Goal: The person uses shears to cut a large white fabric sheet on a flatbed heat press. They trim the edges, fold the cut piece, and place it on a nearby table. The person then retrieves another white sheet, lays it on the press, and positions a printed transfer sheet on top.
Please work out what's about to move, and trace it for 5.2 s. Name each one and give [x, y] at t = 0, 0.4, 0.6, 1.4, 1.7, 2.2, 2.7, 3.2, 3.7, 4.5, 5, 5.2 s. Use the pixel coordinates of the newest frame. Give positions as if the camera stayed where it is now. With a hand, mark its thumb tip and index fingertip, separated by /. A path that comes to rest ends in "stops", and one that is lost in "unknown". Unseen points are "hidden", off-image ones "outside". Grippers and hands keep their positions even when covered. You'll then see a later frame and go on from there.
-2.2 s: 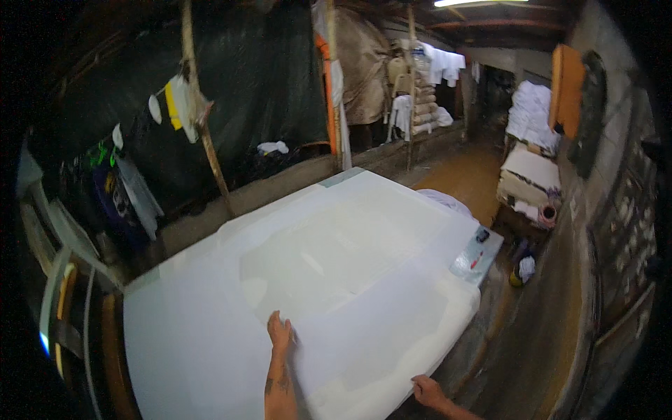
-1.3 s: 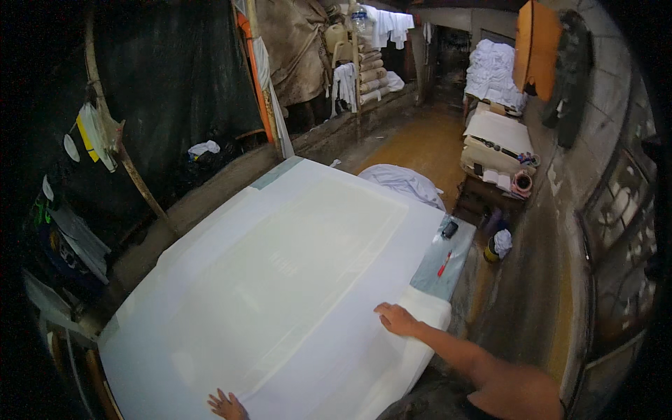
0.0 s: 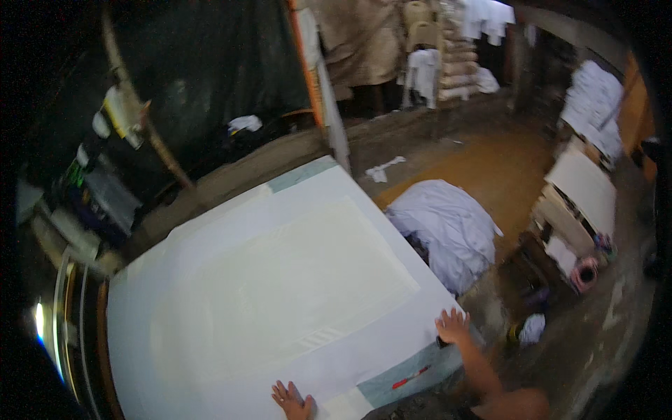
navy PHANTOM jersey transfer sheet: hidden hidden hidden hidden hidden hidden hidden [261, 413] [245, 405] [247, 399] [254, 406] [257, 407]
pale transfer sheet with name lettering: [294, 289] [283, 293] [312, 285] [331, 272] [334, 266] [337, 262] [337, 274] stops
left hand: [308, 394]/[289, 381] [298, 347]/[278, 342] [326, 339]/[312, 330] [309, 328]/[294, 321] [321, 322]/[305, 316] [325, 325]/[312, 314] outside [296, 419]/outside outside [257, 413]/[245, 419] outside outside
right hand: [436, 322]/[443, 310] [371, 311]/[368, 295] [404, 285]/[406, 269] [378, 298]/[383, 275] [382, 293]/[386, 270] [386, 290]/[391, 266] [359, 365]/[344, 347] outside [304, 405]/[306, 403] [311, 411]/[311, 408] outside/[314, 417] outside

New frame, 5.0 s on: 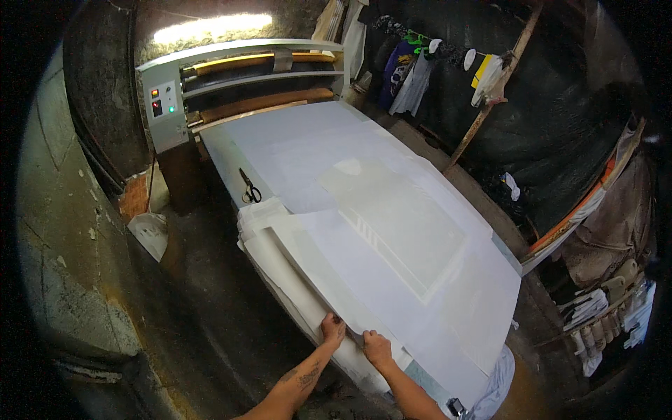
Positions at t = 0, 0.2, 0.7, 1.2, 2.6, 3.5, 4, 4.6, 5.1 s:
navy PHANTOM jersey transfer sheet: [341, 278] [344, 282] [333, 301] [214, 248] [372, 254] [376, 217] [358, 194] [364, 202] [368, 195]
left hand: [342, 314]/[340, 313] [339, 310]/[339, 311] [287, 353]/[271, 345] [294, 412]/[279, 409] [307, 299]/[297, 276] [303, 203]/[297, 187] [281, 187]/[280, 180] [279, 189]/[281, 185] [290, 178]/[292, 173]
right hand: [367, 342]/[367, 337] [365, 342]/[368, 339] [297, 343]/[298, 337] [330, 122]/[325, 122] [435, 352]/[435, 354] [324, 286]/[329, 294] [342, 232]/[334, 229] [359, 250]/[359, 254] [357, 242]/[354, 246]

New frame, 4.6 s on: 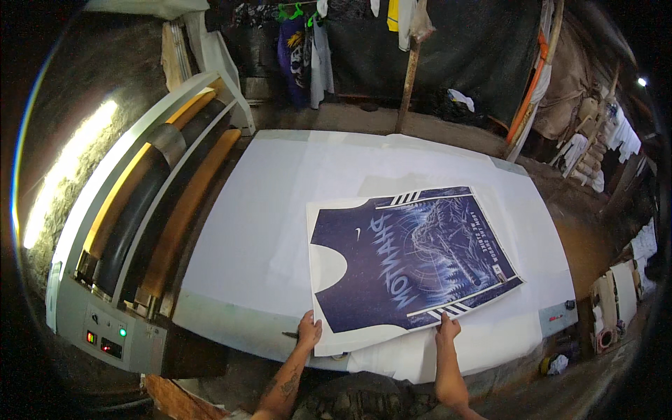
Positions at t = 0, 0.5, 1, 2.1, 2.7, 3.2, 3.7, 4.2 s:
navy PHANTOM jersey transfer sheet: [407, 262] [407, 254] [402, 250] [408, 251] [399, 242] stops
black shears: [292, 335] [292, 335] [292, 335] [419, 343] [397, 311] [346, 305] [356, 318] [347, 334]
left hand: [321, 321]/[315, 312] [317, 299]/[310, 291] [311, 286]/[306, 278] [367, 309]/[363, 309] [368, 306]/[362, 305] [382, 314]/[372, 307] [319, 303]/[304, 304] [328, 302]/[323, 300]
right hand: [443, 312]/[446, 315] [438, 309]/[440, 315] [368, 339]/[374, 329] [435, 334]/[436, 352] [399, 302]/[411, 310] [358, 306]/[372, 303] [368, 332]/[378, 323] [354, 337]/[347, 352]

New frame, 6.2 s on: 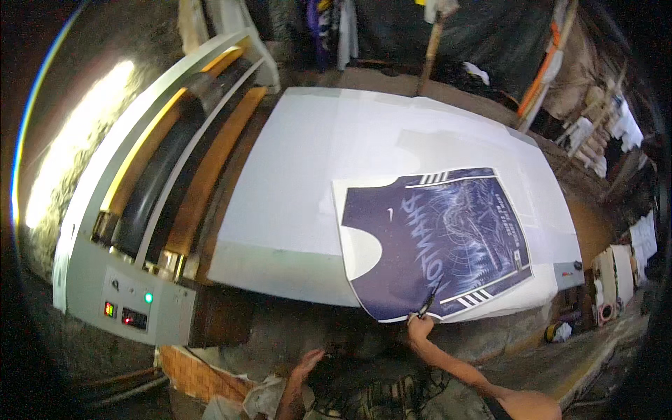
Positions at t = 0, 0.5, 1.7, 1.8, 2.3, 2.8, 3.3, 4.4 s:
navy PHANTOM jersey transfer sheet: [436, 241] [441, 253] [435, 251] [436, 251] [442, 246] [447, 283] [443, 303] [474, 291]
black shears: [427, 302] [464, 316] [382, 313] [383, 314] [367, 282] [424, 324] [421, 379] [507, 374]
white paper offcut: hidden hidden hidden hidden [349, 271] [264, 385] hidden hidden
left hand: [320, 354]/[319, 350] [358, 263]/[357, 265] [359, 282]/[359, 280] [359, 283]/[359, 280] [363, 294]/[361, 290] [279, 393]/[276, 396] [303, 370]/[302, 370] [400, 332]/[396, 326]
right hand: [412, 316]/[415, 316] [455, 325]/[456, 326] [385, 318]/[388, 331] [384, 318]/[389, 331] [367, 285]/[372, 296] [414, 333]/[419, 338] [414, 373]/[412, 375] [492, 375]/[496, 380]

